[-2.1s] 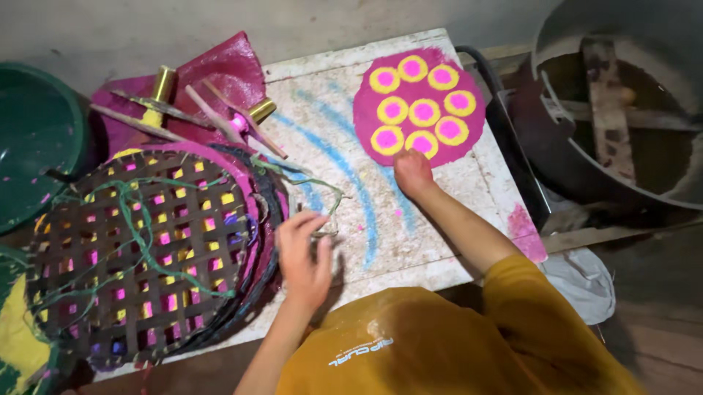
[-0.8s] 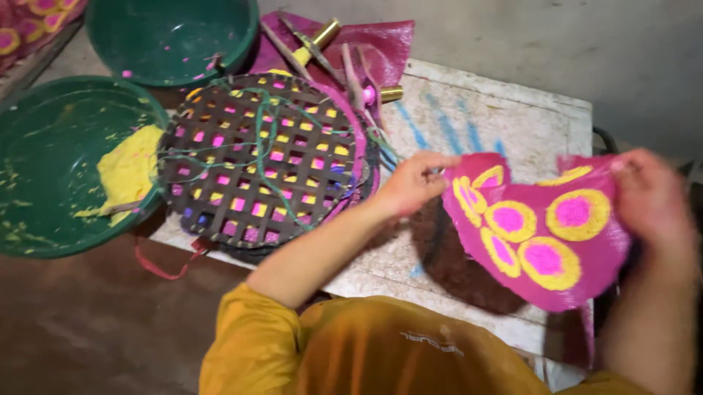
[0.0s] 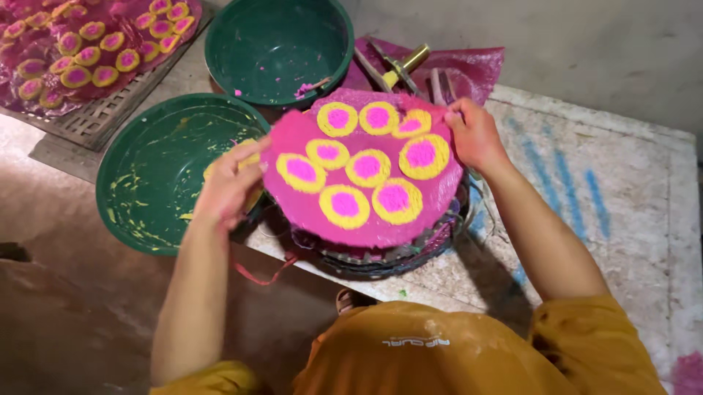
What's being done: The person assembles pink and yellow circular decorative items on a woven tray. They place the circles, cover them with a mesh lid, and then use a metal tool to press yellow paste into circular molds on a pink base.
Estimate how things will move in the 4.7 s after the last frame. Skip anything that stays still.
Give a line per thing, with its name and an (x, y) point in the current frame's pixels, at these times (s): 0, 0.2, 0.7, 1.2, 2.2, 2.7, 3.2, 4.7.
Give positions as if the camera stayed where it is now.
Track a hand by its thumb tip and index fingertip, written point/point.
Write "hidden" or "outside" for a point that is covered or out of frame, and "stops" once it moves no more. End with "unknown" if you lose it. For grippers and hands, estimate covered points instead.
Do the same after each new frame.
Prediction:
pink sheet with nine yellow-pink dough rounds: (362, 168) (359, 166) (347, 179) (347, 179) (417, 184) (575, 117) outside outside
stack of dark woven trays with string handles: (373, 236) (373, 236) (373, 236) (385, 252) (444, 272) (580, 303) outside outside
left hand: (264, 170)/(269, 145) (266, 190)/(268, 163) (272, 284)/(282, 280) (246, 255)/(253, 248) (321, 114)/(344, 125) unknown
right hand: (449, 116)/(451, 114) (441, 128)/(447, 121) (486, 191)/(486, 189) (446, 268)/(444, 277) (560, 132)/(555, 109) outside outside outside

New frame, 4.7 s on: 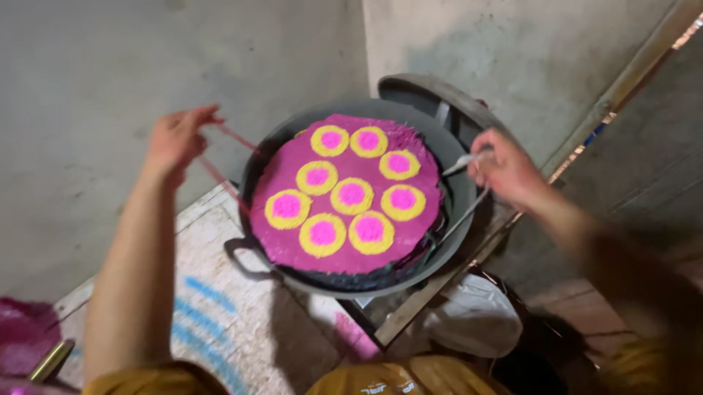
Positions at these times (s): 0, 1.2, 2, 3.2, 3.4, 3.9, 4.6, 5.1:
pink sheet with nine yellow-pink dough rounds: (347, 195) (342, 214) hidden hidden hidden hidden hidden hidden
stack of dark woven trays with string handles: (357, 263) (384, 281) hidden hidden hidden hidden hidden hidden
domed metal pot lid: (450, 101) (462, 136) (377, 115) (378, 147) (375, 149) (373, 159) hidden hidden
left hand: (200, 116)/(215, 116) (127, 242)/(121, 235) (377, 186)/(358, 157) (374, 210)/(354, 185) (373, 214)/(350, 189) (308, 361)/(279, 347) outside outside
right hand: (478, 159)/(477, 150) (462, 80)/(466, 96) (365, 78)/(370, 71) (353, 110)/(356, 103) (349, 111)/(348, 100) (381, 255)/(373, 249) outside outside

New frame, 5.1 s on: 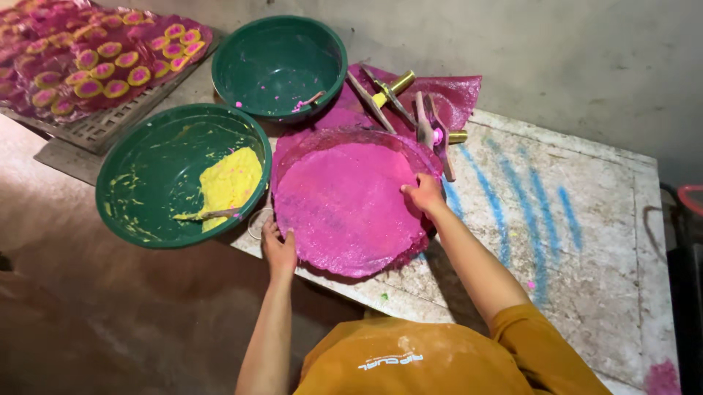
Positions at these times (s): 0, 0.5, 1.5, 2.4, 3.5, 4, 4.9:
round tray lined with pink sheet: (351, 204) (350, 203) (347, 166) stops
white ring mold: (260, 224) hidden hidden (333, 204) (322, 196) stops
wooden dough press with brass barrel: (382, 97) (382, 97) (389, 91) (424, 112) (334, 172) (326, 173) (341, 153)
left hand: (291, 229)/(270, 214) (290, 208)/(272, 194) (295, 221)/(283, 203) (324, 229)/(329, 221) (274, 146)/(290, 154) (260, 137)/(280, 149) (311, 218)/(312, 211)
right hand: (400, 185)/(409, 179) (409, 193)/(427, 181) (394, 122)/(418, 93) (438, 144)/(433, 141) (365, 182)/(381, 214) (351, 187)/(358, 201) (381, 178)/(368, 182)

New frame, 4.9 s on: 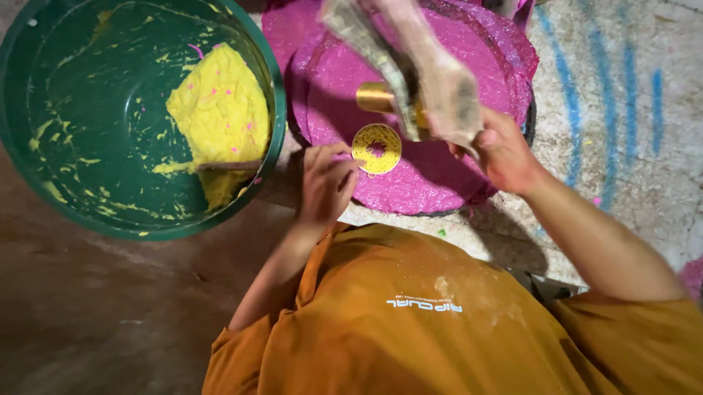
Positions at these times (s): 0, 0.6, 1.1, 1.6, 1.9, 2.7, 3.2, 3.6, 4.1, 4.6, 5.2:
round tray lined with pink sheet: (412, 104) (412, 104) (412, 104) (412, 104) (444, 112) (419, 109) stops
white ring mold: (377, 149) (384, 150) (388, 149) (378, 90) (371, 141) (371, 141) (371, 141) (371, 141) (371, 141) (380, 138) (362, 74)
wooden dough press with brass barrel: (423, 93) (528, 123) (557, 136) (577, 134) (594, 148) (421, 129) (380, 116) (391, 100) (409, 112) (549, 131) (442, 296)
left hand: (354, 169)/(356, 162) (371, 172)/(370, 169) (388, 175)/(365, 118) (375, 112)/(333, 53) (342, 126)/(332, 79) (364, 85)/(371, 49) (287, 50)/(301, 75) (305, 35)/(317, 59) (318, 46)/(339, 57) (388, 167)/(367, 92) (434, 290)/(447, 269)
right hand: (491, 138)/(447, 122) (564, 181)/(509, 164) (581, 193)/(522, 169) (588, 198)/(533, 169) (593, 214)/(542, 173) (482, 155)/(455, 182) (420, 123)/(433, 152) (428, 108)/(440, 123) (451, 117)/(451, 135) (590, 178)/(533, 168) (528, 355)/(540, 288)

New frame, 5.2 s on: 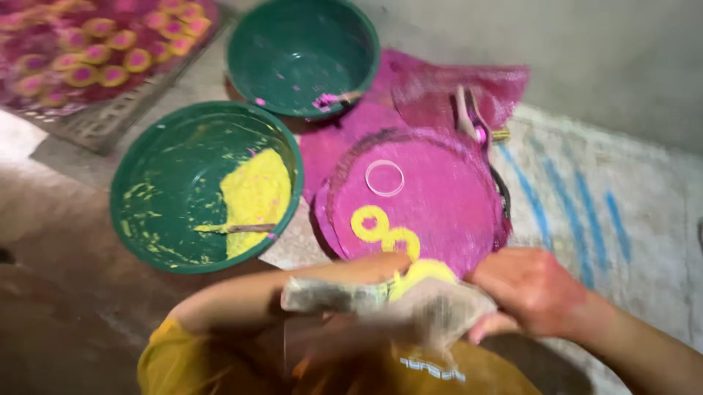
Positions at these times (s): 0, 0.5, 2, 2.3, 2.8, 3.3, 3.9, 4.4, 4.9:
wooden dough press with brass barrel: (412, 302) (265, 341) (39, 189) (38, 179) (122, 175) (113, 178) (120, 168) (111, 164) (73, 149)
wooden spatula with yellow dough: (239, 228) (239, 228) (266, 202) (264, 228) (222, 174) (197, 188) (183, 181) (161, 165) (133, 142)
left hand: (410, 306)/(423, 295) (260, 325)/(284, 307) (53, 180)/(45, 159) (52, 174)/(42, 151) (130, 183)/(113, 150) (125, 190)/(112, 152) (135, 185)/(121, 144) (130, 175)/(120, 141) (92, 150)/(63, 121)
right hand: (470, 330)/(475, 277) (282, 344)/(312, 333) (204, 190)/(194, 189) (213, 206)/(190, 206) (150, 151)/(154, 150) (128, 169)/(119, 159) (107, 166)/(106, 160) (96, 147)/(90, 139) (117, 162)/(83, 129)

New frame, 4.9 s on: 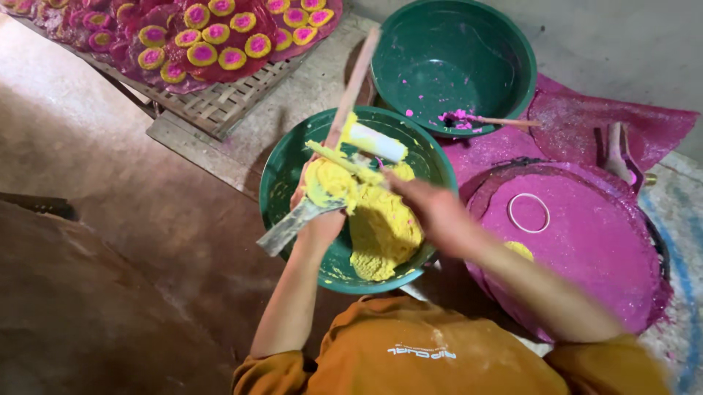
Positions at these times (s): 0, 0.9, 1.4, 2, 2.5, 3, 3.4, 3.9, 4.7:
round tray lined with pink sheet: (566, 250) (566, 250) (566, 250) (566, 250) (566, 250) (566, 250) (566, 250) (540, 229) (550, 208)
wooden dough press with brass barrel: (330, 178) (339, 169) (348, 178) (297, 156) (435, 233) (491, 274) (581, 234) (702, 273) (613, 249)
wooden spatula with yellow dough: (351, 166) (385, 166) (387, 182) (404, 220) (386, 215) (369, 210) stops
left hand: (346, 180)/(326, 149) (359, 176)/(314, 128) (347, 181)/(321, 129) (322, 178)/(299, 145) (434, 274)/(445, 232) (495, 298)/(503, 275) (507, 227)/(519, 180) (459, 219)/(437, 197) (522, 233)/(517, 203)
right hand: (406, 206)/(385, 172) (412, 211)/(406, 188) (421, 212)/(406, 194) (440, 231)/(425, 217) (536, 193)/(520, 118) (526, 298)/(554, 242) (612, 324)/(572, 276) (688, 344)/(651, 300) (672, 308)/(604, 289)

